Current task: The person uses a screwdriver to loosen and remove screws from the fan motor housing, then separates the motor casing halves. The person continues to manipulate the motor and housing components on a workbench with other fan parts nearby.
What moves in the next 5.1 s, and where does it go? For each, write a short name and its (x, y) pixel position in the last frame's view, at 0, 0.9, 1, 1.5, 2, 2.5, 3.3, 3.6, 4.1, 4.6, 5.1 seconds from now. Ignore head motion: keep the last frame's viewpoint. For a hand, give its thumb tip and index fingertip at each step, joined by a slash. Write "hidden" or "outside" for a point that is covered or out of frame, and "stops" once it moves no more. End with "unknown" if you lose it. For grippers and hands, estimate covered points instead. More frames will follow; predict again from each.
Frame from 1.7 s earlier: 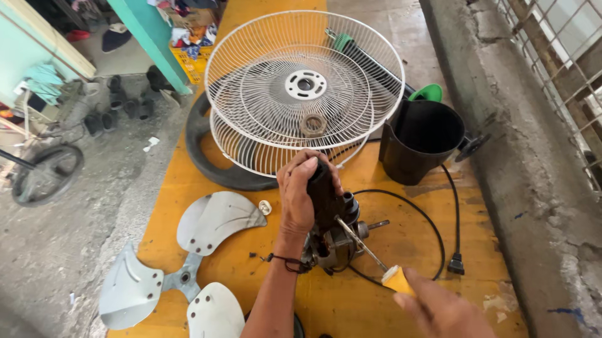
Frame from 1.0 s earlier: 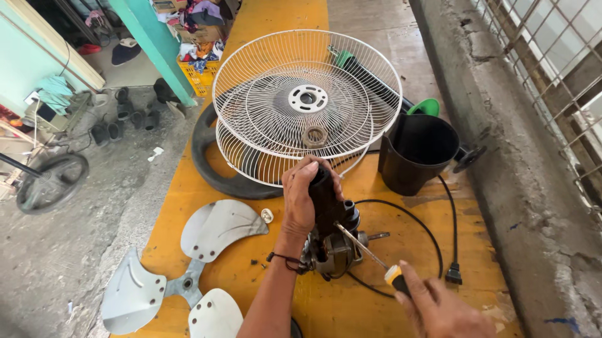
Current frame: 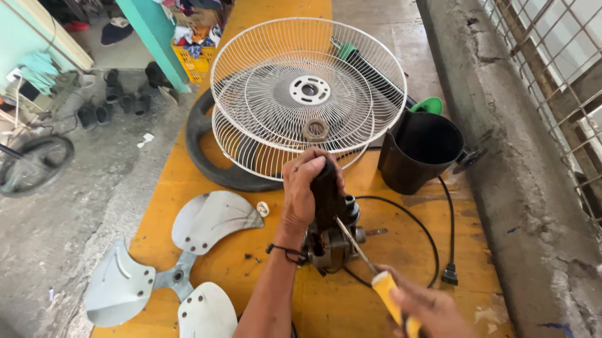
yellow and black screwdriver: (382, 280) (381, 286) (378, 286) (385, 274) (373, 275) (386, 276) (382, 278) (382, 277) (380, 299) outside outside
fan motor with black neck and cord: (331, 230) (335, 231) (333, 232) (334, 230) (330, 228) (334, 229) (333, 228) (336, 224) (337, 230) (338, 249) (318, 301)
left hand: (320, 162)/(334, 167) (322, 167)/(335, 172) (321, 165)/(335, 169) (321, 159)/(336, 165) (321, 156)/(336, 161) (322, 156)/(339, 163) (326, 153)/(337, 163) (328, 155)/(338, 162) (327, 158)/(335, 163) (339, 188)/(340, 190) outside
right hand: (388, 304)/(392, 279) (391, 308)/(383, 295) (384, 310)/(375, 298) (388, 289)/(405, 262) (383, 295)/(383, 277) (405, 292)/(392, 282) (386, 282)/(384, 299) (394, 274)/(370, 295) (383, 302)/(383, 305) (388, 301)/(397, 298) (360, 279)/(341, 296)

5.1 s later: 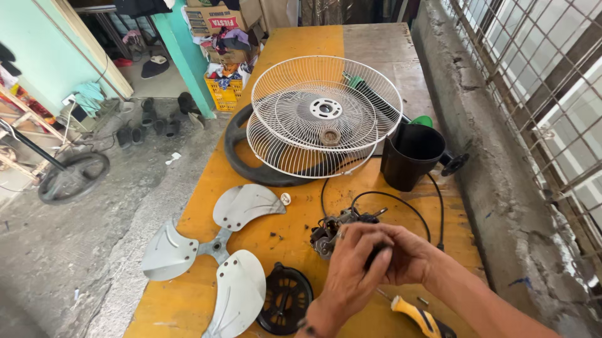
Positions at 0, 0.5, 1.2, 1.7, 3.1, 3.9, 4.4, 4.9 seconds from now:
fan motor with black neck and cord: (340, 231) (361, 249) (342, 234) (332, 231) (335, 234) (317, 238) stops
round black vented motor cover: (284, 300) (284, 300) (284, 300) (284, 300) (291, 293) (318, 259) (320, 217) (322, 206)
left hand: (385, 253)/(386, 242) (309, 285)/(311, 280) (322, 216)/(318, 209) (305, 210)/(305, 214) (293, 271)/(303, 264) (305, 243)/(307, 232) (299, 224)/(305, 212) (308, 214)/(311, 208)
right hand: (371, 223)/(356, 238) (363, 288)/(364, 290) (345, 285)/(365, 254) (343, 285)/(363, 255) (336, 290)/(359, 270) (358, 264)/(324, 268) (351, 221)/(364, 198) (349, 203)/(357, 196)

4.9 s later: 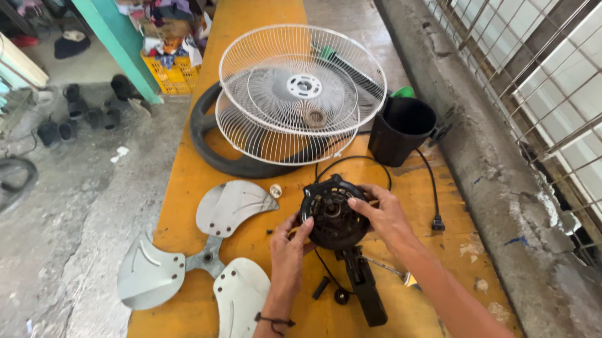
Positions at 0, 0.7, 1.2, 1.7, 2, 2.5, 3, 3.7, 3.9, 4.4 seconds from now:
fan motor with black neck and cord: (347, 250) (347, 250) (347, 250) (347, 250) (347, 250) (347, 250) (350, 246) (378, 247) (367, 246) (348, 253)
round black vented motor cover: (335, 213) (334, 212) (340, 215) (319, 191) (331, 215) (332, 213) (346, 209) (386, 210) (365, 208) (337, 215)
left hand: (310, 218)/(309, 210) (308, 218)/(310, 209) (317, 209)/(282, 172) (295, 190)/(291, 187) (315, 223)/(311, 218) (319, 225)/(310, 217) (331, 218)/(323, 207) (384, 218)/(362, 199) (354, 216)/(344, 199) (320, 227)/(317, 212)
right hand: (352, 200)/(355, 189) (353, 202)/(355, 193) (344, 191)/(338, 181) (347, 196)/(349, 169) (352, 206)/(347, 194) (352, 203)/(351, 194) (371, 201)/(369, 200) (405, 209)/(391, 210) (386, 205)/(381, 204) (365, 212)/(354, 207)

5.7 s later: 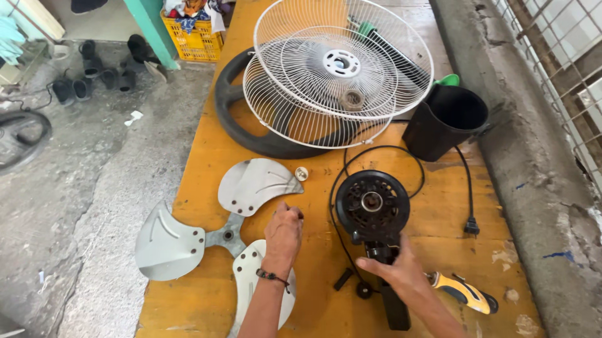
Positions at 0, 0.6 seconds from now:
left hand: (299, 219)/(299, 216) (380, 262)/(383, 253)
right hand: (361, 261)/(383, 232) (400, 266)/(396, 256)

